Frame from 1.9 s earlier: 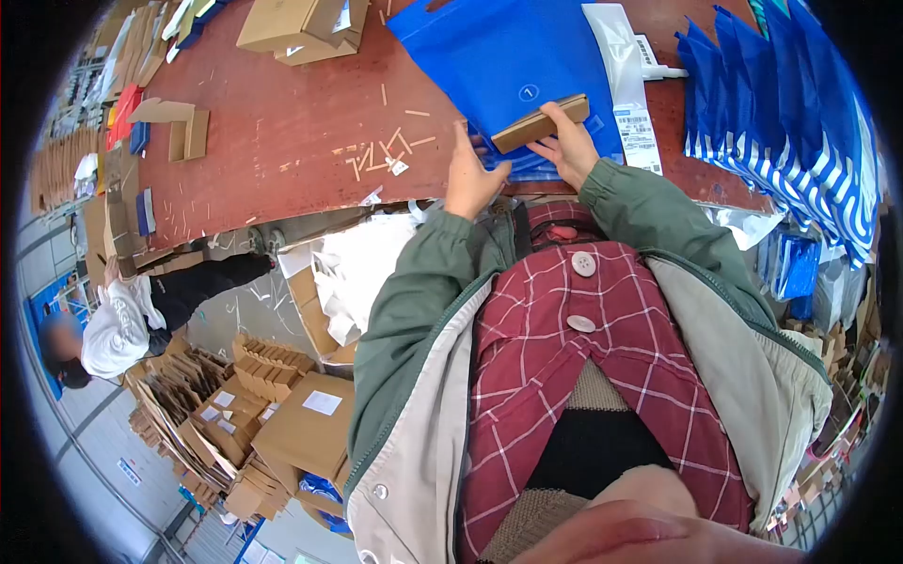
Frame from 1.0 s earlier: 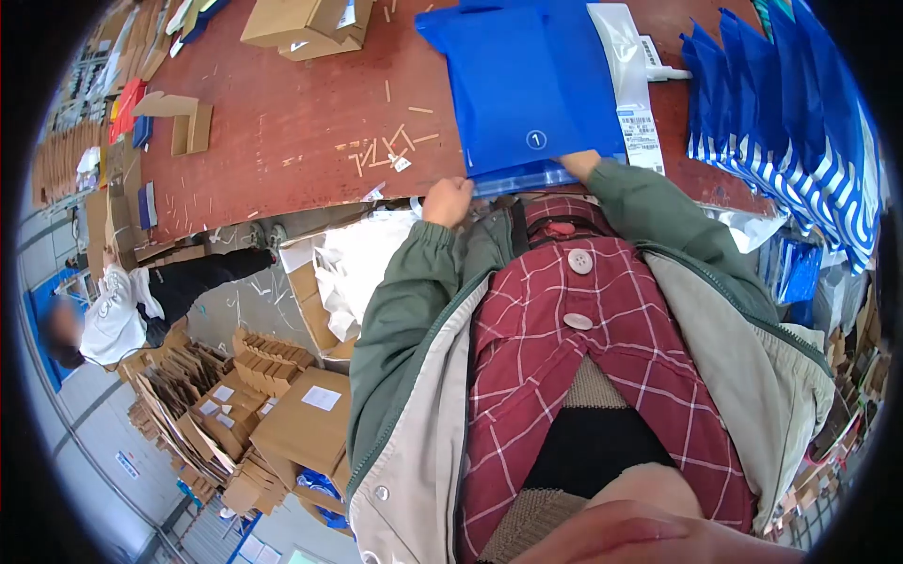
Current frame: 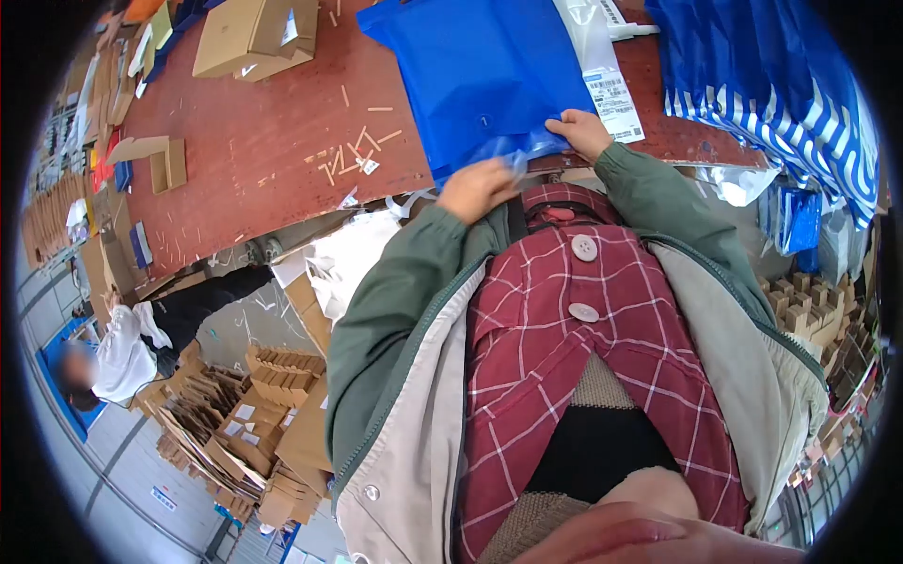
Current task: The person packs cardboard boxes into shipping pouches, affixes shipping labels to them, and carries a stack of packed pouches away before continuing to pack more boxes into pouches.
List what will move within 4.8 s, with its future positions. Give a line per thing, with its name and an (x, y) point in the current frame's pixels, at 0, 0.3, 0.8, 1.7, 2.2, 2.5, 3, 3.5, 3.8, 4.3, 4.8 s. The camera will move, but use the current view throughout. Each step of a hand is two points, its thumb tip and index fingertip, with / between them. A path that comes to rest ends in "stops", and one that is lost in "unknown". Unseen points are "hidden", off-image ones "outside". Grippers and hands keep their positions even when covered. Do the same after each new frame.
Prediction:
blue shipping pouch: (466, 82) (471, 86) (476, 69) (452, 64) (452, 64) (452, 64) (451, 67) (456, 76) (456, 76) (523, 27) hidden
stack of packed blue pouches: (762, 96) (762, 96) (762, 96) (762, 96) (762, 96) (762, 96) (762, 96) (762, 96) (762, 96) (762, 96) (797, 85)
white label backing strip: (593, 42) (593, 42) (593, 42) (593, 44) (567, 65) (591, 73) (618, 141) (511, 165) (373, 265) hidden hidden
white shipping label: (612, 106) (612, 106) (612, 106) (580, 112) (559, 118) (512, 123) (458, 76) (466, 77) (466, 77) (503, 52) hidden
left hand: (507, 196)/(502, 187) (387, 245)/(378, 234) (427, 137)/(430, 133) (572, 93)/(559, 75) (540, 108)/(535, 102) (475, 87)/(470, 87) (468, 76)/(428, 37) (424, 201)/(422, 191) (355, 295)/(332, 280) (520, 104)/(506, 76) unknown
right hand: (549, 120)/(549, 126) (578, 123)/(565, 99) (562, 90)/(557, 90) (601, 61)/(593, 54) (565, 113)/(565, 103) (548, 149)/(561, 148) (632, 176)/(614, 181) (504, 139)/(495, 145) (545, 87)/(540, 66) (562, 137)/(575, 63) unknown

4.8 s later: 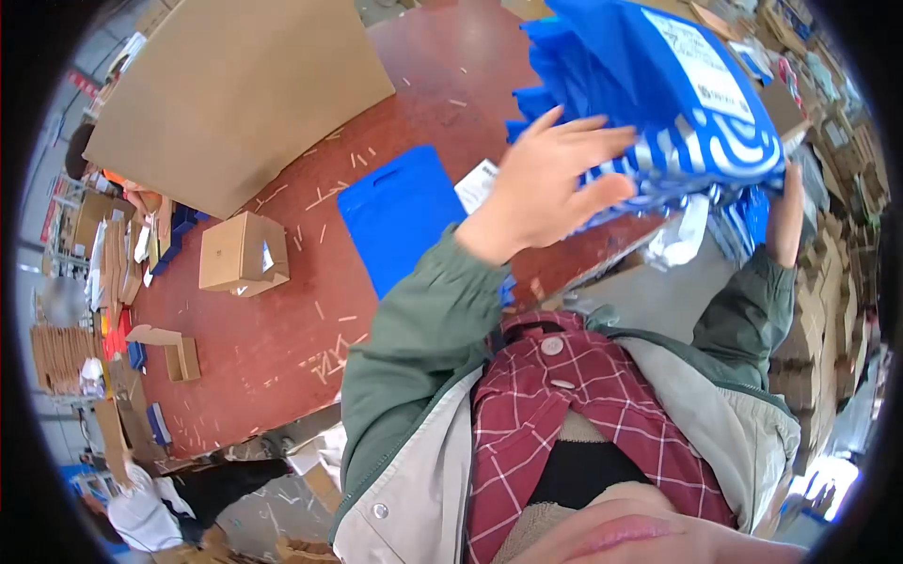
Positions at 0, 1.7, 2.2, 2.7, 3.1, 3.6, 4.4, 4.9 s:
blue shipping pouch: (684, 92) (532, 544) outside hidden hidden hidden hidden hidden
stack of packed blue pouches: (614, 120) outside outside hidden hidden hidden hidden hidden
white shipping label: (700, 66) (531, 538) outside hidden hidden hidden hidden hidden
left hand: (620, 177)/(617, 129) (559, 534)/(530, 535) outside unknown
right hand: (792, 165)/(773, 145) outside outside unknown

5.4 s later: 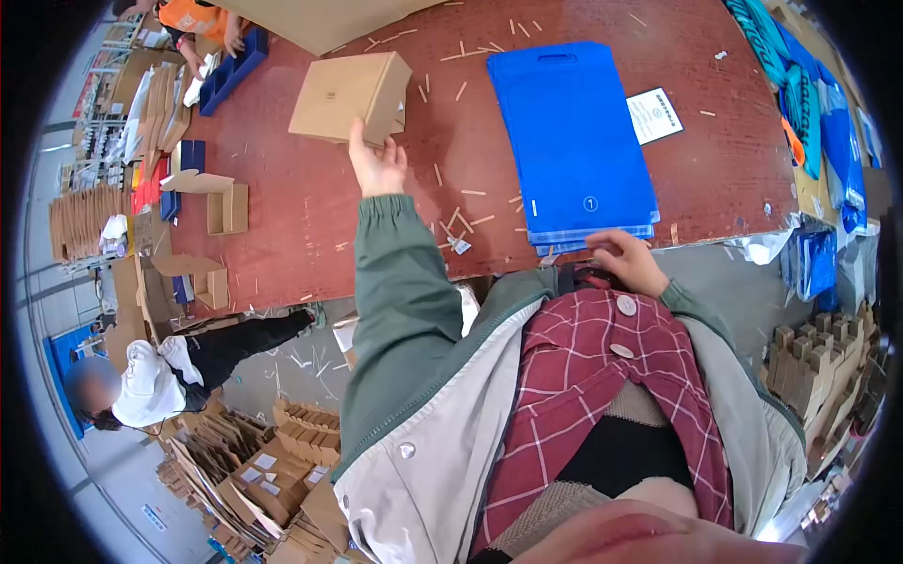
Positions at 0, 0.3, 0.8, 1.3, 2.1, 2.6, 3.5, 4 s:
small cardboard box: (350, 97) (502, 143) (699, 224) (619, 268) (643, 243) hidden hidden hidden
blue shipping pouch: (570, 141) (570, 141) (570, 145) (584, 143) (583, 136) (597, 170) (585, 182) (584, 187)
left hand: (361, 123)/(370, 128) (529, 210)/(529, 202) (582, 214)/(590, 193) (598, 197)/(605, 178) (618, 209)/(624, 187) (615, 265)/(633, 243) (621, 282)/(620, 275) (519, 273)/(527, 247)
right hand: (599, 254)/(592, 240) (598, 202)/(583, 174) (731, 262)/(720, 247) (673, 269)/(654, 263) (671, 258)/(655, 251) (603, 233)/(598, 216) (634, 237)/(635, 243) (655, 238)/(637, 221)

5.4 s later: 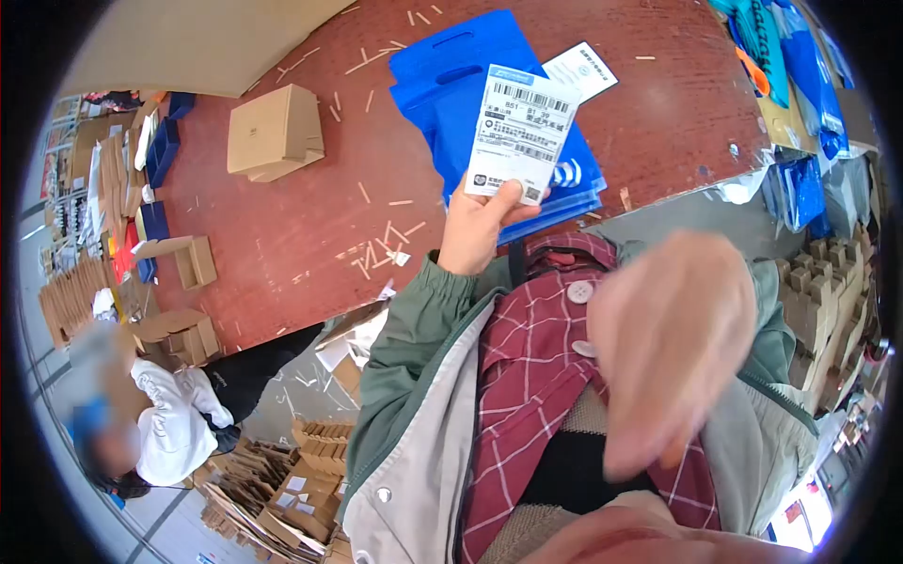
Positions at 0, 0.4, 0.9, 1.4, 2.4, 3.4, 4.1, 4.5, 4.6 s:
blue shipping pouch: (454, 134) (454, 134) (454, 134) (454, 134) (479, 127) (688, 87) (673, 91) stops
strip of shipping labels: (519, 135) (506, 141) (542, 152) (557, 167) (603, 131) (594, 101) stops
white shipping label: hidden hidden (509, 98) (486, 96) (472, 136) (714, 113) (689, 104) stops
small cardboard box: (272, 127) (272, 127) (272, 127) (272, 127) (272, 127) (256, 134) (530, 77) (553, 81) (559, 90)
left hand: (512, 180)/(514, 159) (516, 190)/(527, 167) (478, 159)/(517, 169) (507, 123)/(521, 118) (500, 177)/(490, 154) (254, 169)/(273, 165) (510, 170)/(500, 150) (502, 193)/(509, 172) (499, 188)/(507, 167)
right hand: (664, 432)/(637, 434) (548, 157)/(562, 125) (583, 176)/(571, 163) (631, 197)/(617, 178) (601, 77)/(602, 74) (740, 141)/(739, 121) (577, 103)/(578, 79) (586, 108)/(602, 83) (607, 110)/(610, 91)

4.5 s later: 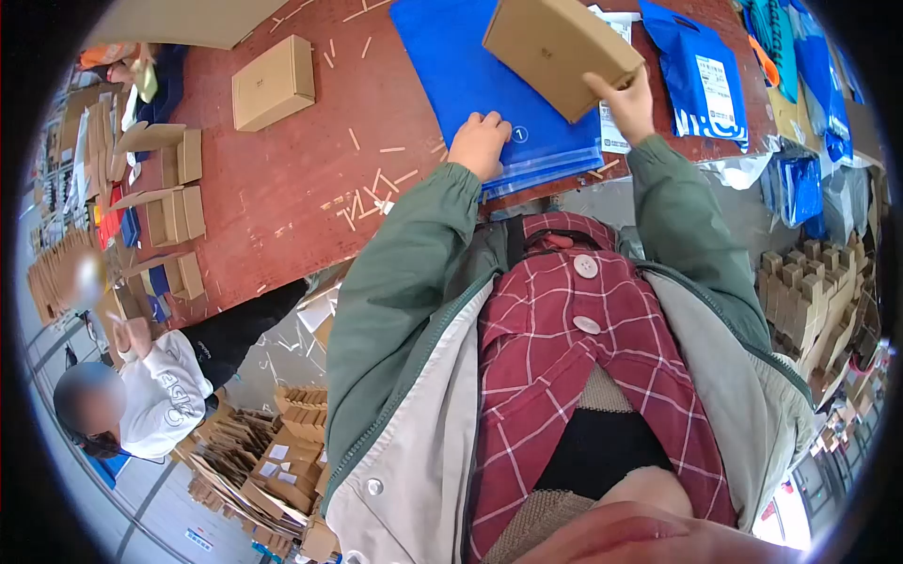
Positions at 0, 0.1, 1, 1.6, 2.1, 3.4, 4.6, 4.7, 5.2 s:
strip of shipping labels: (615, 124) (615, 124) (615, 124) (615, 124) (615, 124) (615, 124) (610, 78) (607, 85) (598, 93)
small cardboard box: (562, 49) (567, 59) (555, 174) (561, 160) hidden hidden hidden hidden hidden
blue shipping pouch: (480, 78) (475, 77) (459, 71) (480, 71) (483, 87) (479, 116) (502, 85) stops
left hand: (497, 160)/(506, 138) (494, 154)/(504, 133) (497, 128)/(496, 112) (506, 132)/(508, 111) (495, 184)/(508, 158) (395, 245)/(392, 225) (522, 127)/(524, 109) (541, 133)/(546, 114) (575, 116)/(569, 79)
right hand: (592, 80)/(611, 58) (615, 85)/(619, 67) (609, 185)/(587, 184) (588, 161)/(570, 163) (522, 140)/(511, 126) (585, 150)/(568, 128) (597, 108)/(638, 86) (597, 113)/(628, 93) (592, 99)/(590, 94)

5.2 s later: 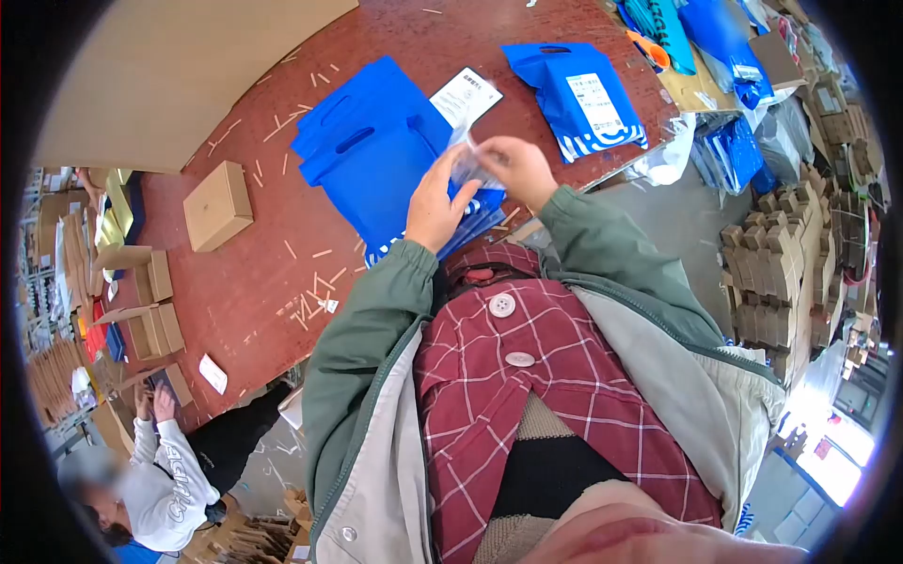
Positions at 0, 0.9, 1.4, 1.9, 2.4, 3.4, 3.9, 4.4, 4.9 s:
blue shipping pouch: (384, 176) (362, 205) (399, 177) (621, 98) (488, 108) stops
white shipping label: (464, 155) (392, 201) (422, 179) (662, 117) (591, 90) stops
small cardboard box: (217, 206) (217, 206) (217, 206) (217, 206) (220, 197) (495, 150) (513, 237) (500, 219) (468, 213)
blue shipping pouch: hidden hidden hidden (404, 167) (404, 167) (376, 165) (385, 157) (373, 159) (379, 165)
left hand: (472, 181)/(457, 149) (452, 235)/(431, 210) (362, 191)/(368, 181) (217, 247)/(221, 245) (216, 208)/(228, 212) (436, 228)/(431, 206) (423, 199)/(422, 185) (437, 203)/(434, 180) (432, 211)/(438, 185)
right hand: (486, 159)/(485, 155) (511, 148)/(513, 125) (460, 193)/(467, 157) (688, 133)/(687, 116) (527, 165)/(521, 136) (538, 171)/(526, 162) (558, 226)/(544, 227) (529, 230)/(521, 230) (456, 211)/(449, 214)

